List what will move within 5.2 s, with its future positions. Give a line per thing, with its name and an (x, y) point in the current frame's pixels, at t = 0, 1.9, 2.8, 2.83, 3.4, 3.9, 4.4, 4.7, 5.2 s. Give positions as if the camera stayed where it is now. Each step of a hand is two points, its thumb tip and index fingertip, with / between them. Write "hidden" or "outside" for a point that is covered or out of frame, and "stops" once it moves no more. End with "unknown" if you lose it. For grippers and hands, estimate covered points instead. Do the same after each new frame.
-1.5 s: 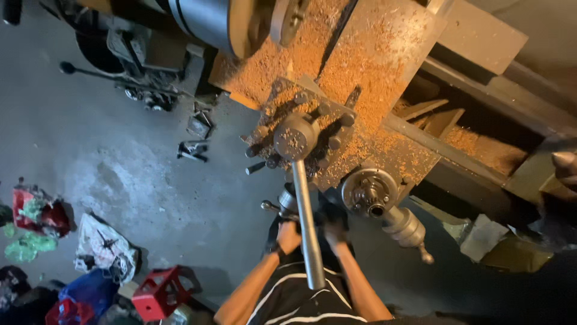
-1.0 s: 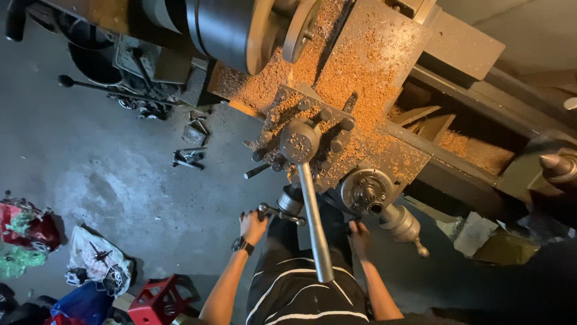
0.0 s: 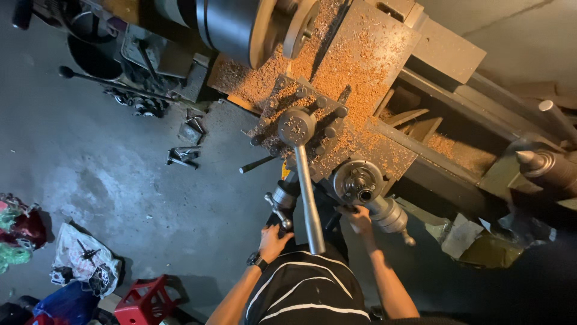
left hand: (295, 238)/(286, 237) (283, 205)/(283, 210) (287, 236)/(271, 210) (287, 236)/(271, 210) (288, 237)/(271, 218) (269, 231)/(260, 223) (284, 226)/(262, 202) (288, 212)/(278, 206) (282, 210)/(289, 220)
right hand: (340, 210)/(343, 212) (351, 214)/(354, 216) (337, 206)/(351, 204) (337, 207)/(350, 204) (339, 221)/(348, 212) (359, 202)/(360, 208) (358, 202)/(359, 207) (356, 202)/(357, 206) (351, 203)/(353, 205)

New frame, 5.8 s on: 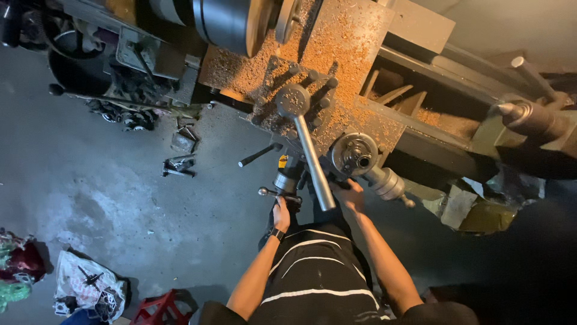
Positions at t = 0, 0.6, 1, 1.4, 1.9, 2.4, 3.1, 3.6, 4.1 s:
left hand: (281, 194)/(286, 207) (286, 197)/(293, 210) (286, 211)/(287, 217) (265, 210)/(256, 204) (287, 198)/(281, 199) (279, 195)/(287, 207) (276, 194)/(284, 209) (264, 205)/(262, 201) (289, 207)/(264, 191)
right hand: (334, 190)/(338, 187) (330, 189)/(340, 193) (336, 189)/(339, 186) (340, 185)/(351, 178) (330, 187)/(338, 194) (339, 186)/(340, 193) (336, 186)/(339, 194) (335, 180)/(348, 184) (352, 179)/(354, 184)

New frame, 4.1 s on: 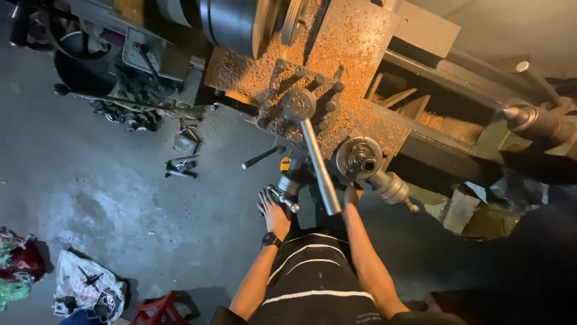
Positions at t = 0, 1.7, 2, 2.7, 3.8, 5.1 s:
chrome cross-slide crank handle: (283, 198) (284, 201) (283, 198) (346, 230) stops
dark carriage handwheel: (341, 181) (344, 186) (342, 186) (343, 184) (364, 191) (405, 214)
left hand: (294, 209)/(269, 193) (288, 204)/(291, 217) (285, 208)/(280, 200) (252, 198)/(242, 192) (260, 264)/(248, 265) (258, 238)/(251, 234)
right hand: (357, 182)/(359, 187) (363, 181)/(350, 188) (339, 211)/(342, 202) (338, 189)/(340, 191) (338, 194)/(342, 193) (386, 209)/(383, 220)

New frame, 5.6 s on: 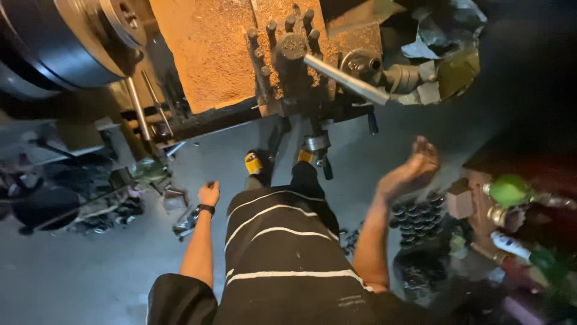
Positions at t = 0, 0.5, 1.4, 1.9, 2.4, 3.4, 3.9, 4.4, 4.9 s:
square tool post with long steel lever: (291, 52) (291, 51) (289, 68) (299, 54) (323, 55) (288, 52) stops
small flat deburring tool: hidden hidden hidden hidden hidden (153, 65) (134, 38) (134, 48) (125, 59)
left hand: (221, 180)/(217, 183) (219, 204)/(222, 208) (293, 88)/(257, 46) (61, 112)/(29, 89) outside (169, 67)/(178, 68) (154, 57)/(165, 71) (154, 54)/(154, 46) (141, 60)/(139, 59)
right hand: (418, 155)/(429, 148) outside/(316, 8) (348, 40)/(358, 18) (387, 75)/(398, 57) (384, 77)/(394, 79) (140, 63)/(132, 56) (110, 35)/(107, 31) (125, 39)/(123, 34) (126, 49)/(130, 51)

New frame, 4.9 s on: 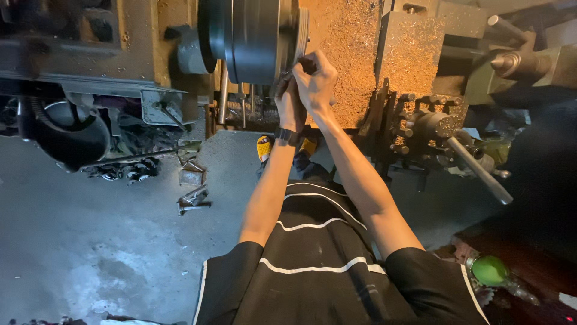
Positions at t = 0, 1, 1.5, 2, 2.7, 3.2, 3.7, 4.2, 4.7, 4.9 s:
round steel lathe chuck: (255, 40) (255, 40) (255, 40) (255, 40) (255, 40) (255, 40) (255, 40) (255, 40) (249, 24) (249, 26)
small flat deburring tool: (289, 72) (288, 73) (292, 66) (304, 70) (276, 111) hidden hidden hidden hidden hidden
dark T-handle wrench: hidden hidden hidden hidden hidden hidden hidden (329, 104) (347, 60) (330, 105)
left hand: (296, 75)/(297, 75) (300, 76)/(302, 72) (299, 89)/(297, 80) (175, 121)/(156, 116) (275, 138)/(277, 143) outside (162, 105)/(158, 94) (280, 114)/(284, 96) (295, 8)/outside outside
right hand: (300, 68)/(304, 72) (300, 61)/(305, 67) (293, 57)/(301, 57) (303, 69)/(308, 74) (307, 128)/(308, 124) (307, 161)/(306, 159) (280, 153)/(280, 137) (320, 104)/(314, 105) (345, 60)/(334, 61) (328, 108)/(318, 110)

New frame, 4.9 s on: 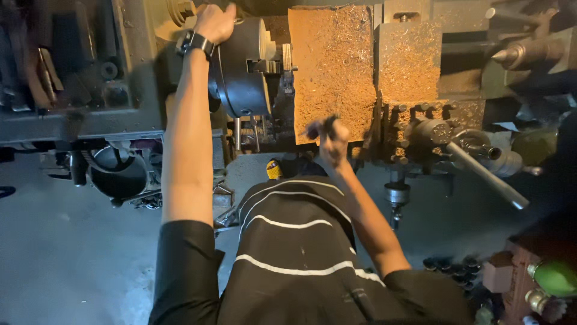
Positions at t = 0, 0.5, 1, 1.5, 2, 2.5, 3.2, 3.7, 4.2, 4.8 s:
dark T-handle wrench: (322, 126) (342, 156) (320, 72) (299, 47) (339, 132) (320, 148) (335, 174) (338, 85) (306, 51) (341, 117)
left hand: (236, 7)/(229, 32) (218, 22)/(219, 25) (277, 79)/(277, 74) (277, 71)/(291, 59) (191, 106)/(190, 108) (99, 113)/(100, 92) (214, 45)/(218, 51) (241, 121)/(230, 112) (277, 69)/(284, 61) (185, 93)/(187, 94)
right hand: (319, 129)/(312, 132) (336, 158)/(332, 158) (319, 71)/(315, 68) (294, 50)/(301, 66) (328, 127)/(327, 134) (322, 146)/(316, 150) (331, 173)/(325, 181) (342, 86)/(331, 84) (302, 52)/(300, 58) (341, 117)/(326, 120)

